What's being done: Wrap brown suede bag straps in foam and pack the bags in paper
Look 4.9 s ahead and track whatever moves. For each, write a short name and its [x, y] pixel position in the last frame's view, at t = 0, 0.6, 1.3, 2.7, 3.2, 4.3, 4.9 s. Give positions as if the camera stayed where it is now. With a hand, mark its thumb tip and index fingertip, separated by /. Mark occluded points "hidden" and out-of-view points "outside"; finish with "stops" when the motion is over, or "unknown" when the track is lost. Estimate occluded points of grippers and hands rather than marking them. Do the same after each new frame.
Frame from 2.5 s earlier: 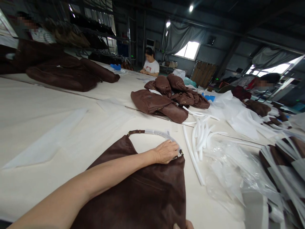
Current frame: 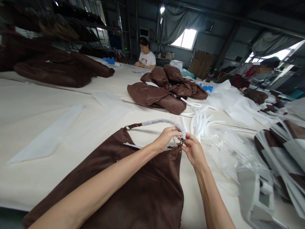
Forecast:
brown suede shoulder bag: [129, 190] [135, 176] [139, 166] [131, 164] [128, 170] [124, 173] [129, 170]
small white foam sheet: hidden hidden hidden [232, 181] [186, 159] [176, 146] [175, 144]
left hand: [181, 135]/[183, 136] [182, 131]/[184, 132] [185, 147]/[184, 148] [178, 146]/[179, 152] [177, 146]/[178, 151] [172, 137]/[174, 143] [174, 139]/[175, 140]
right hand: [184, 140]/[182, 135] [188, 159]/[183, 150] [183, 137]/[186, 145] [240, 183]/[237, 182] [185, 153]/[183, 152] [179, 143]/[179, 143] [180, 143]/[180, 143]

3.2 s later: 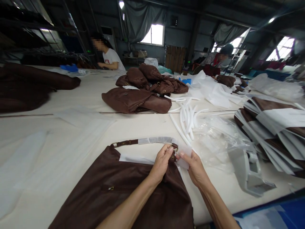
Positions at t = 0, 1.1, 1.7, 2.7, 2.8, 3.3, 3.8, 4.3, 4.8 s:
brown suede shoulder bag: [126, 194] [123, 199] [128, 193] [130, 188] [130, 187] [131, 178] [130, 182] [129, 184] [120, 198]
small white foam sheet: [184, 157] [173, 148] [170, 146] [164, 142] [165, 143] [165, 146] [164, 147] [165, 147] [165, 151]
left hand: [173, 148]/[176, 152] [166, 140]/[169, 145] [168, 141]/[169, 142] [171, 142]/[167, 142] [171, 142]/[168, 142] [163, 139]/[165, 142] [170, 148]/[173, 143] [166, 144]/[173, 143] [167, 146]/[168, 147]
right hand: [182, 152]/[180, 151] [175, 144]/[174, 144] [175, 144]/[175, 143] [174, 145]/[175, 146] [175, 146]/[174, 148] [171, 148]/[175, 151] [168, 150]/[172, 149] [168, 152]/[163, 142] [165, 156]/[167, 145]

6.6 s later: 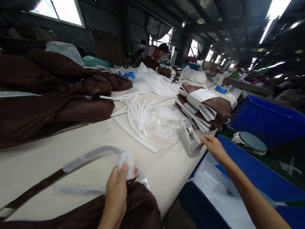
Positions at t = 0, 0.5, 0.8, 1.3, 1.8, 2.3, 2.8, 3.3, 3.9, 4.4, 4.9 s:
brown suede shoulder bag: [86, 213] [86, 225] outside outside outside outside outside outside outside outside outside
small white foam sheet: [126, 165] [127, 167] [129, 167] [130, 171] [130, 173] [130, 173] [128, 174] [133, 170] [136, 162] [140, 153] [136, 152]
piece of clear tape: hidden [201, 141] [205, 155] [172, 172] [128, 177] [135, 176] [130, 175] hidden hidden hidden hidden
left hand: [129, 163]/[129, 167] [130, 165]/[130, 168] [132, 167]/[132, 170] [129, 171]/[132, 175] [126, 173]/[131, 175] [126, 172]/[132, 175] [122, 172]/[132, 173] [124, 172]/[133, 170] [121, 176]/[123, 167] [81, 180]/[83, 175] outside
right hand: [200, 137]/[201, 142] [202, 139]/[204, 143] [205, 152]/[207, 155] [175, 170]/[179, 176] [127, 178]/[140, 177] [134, 178]/[140, 178] [127, 176]/[129, 180] [125, 176]/[132, 181] [131, 174]/[136, 170] [135, 167]/[139, 164] unknown

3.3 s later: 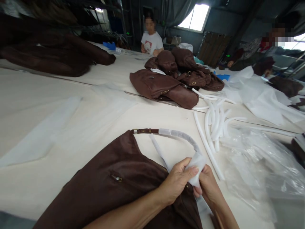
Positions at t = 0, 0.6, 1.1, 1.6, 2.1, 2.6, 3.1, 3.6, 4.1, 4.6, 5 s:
brown suede shoulder bag: [124, 188] [117, 198] [132, 188] [123, 201] [130, 203] [160, 203] outside outside outside outside outside
small white foam sheet: [196, 169] [200, 163] [206, 158] [201, 153] stops
small white foam sheet: hidden hidden hidden hidden hidden [247, 177] [271, 198] [178, 189] [160, 178] [156, 173] [152, 172]
left hand: [198, 167]/[201, 170] [192, 167]/[192, 158] [162, 138]/[164, 136] [137, 134]/[132, 136] [161, 158]/[157, 154] [162, 169]/[159, 164] [162, 179]/[159, 169] [152, 174]/[153, 166] [154, 174]/[154, 167] [144, 154]/[139, 150] [149, 172]/[155, 165]
right hand: [191, 167]/[192, 177] [196, 171]/[197, 170] [201, 169]/[201, 168] unknown

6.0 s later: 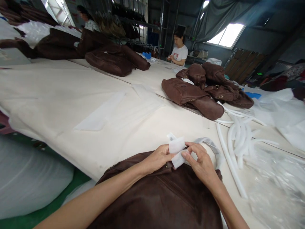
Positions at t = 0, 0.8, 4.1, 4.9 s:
brown suede shoulder bag: [160, 198] [167, 191] hidden [166, 196]
small white foam sheet: [178, 152] [179, 152] hidden [181, 157]
piece of clear tape: hidden hidden outside [181, 161]
right hand: [184, 153]/[187, 158] [184, 159]/[181, 156] outside [183, 159]/[183, 172]

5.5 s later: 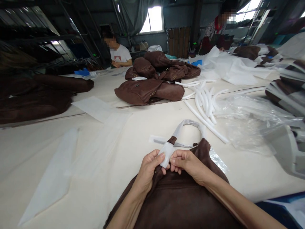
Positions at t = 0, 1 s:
brown suede shoulder bag: [176, 200] [178, 192]
left hand: [167, 154]/[166, 160] [170, 154]/[171, 156]
right hand: [169, 160]/[172, 165] [168, 148]/[171, 153]

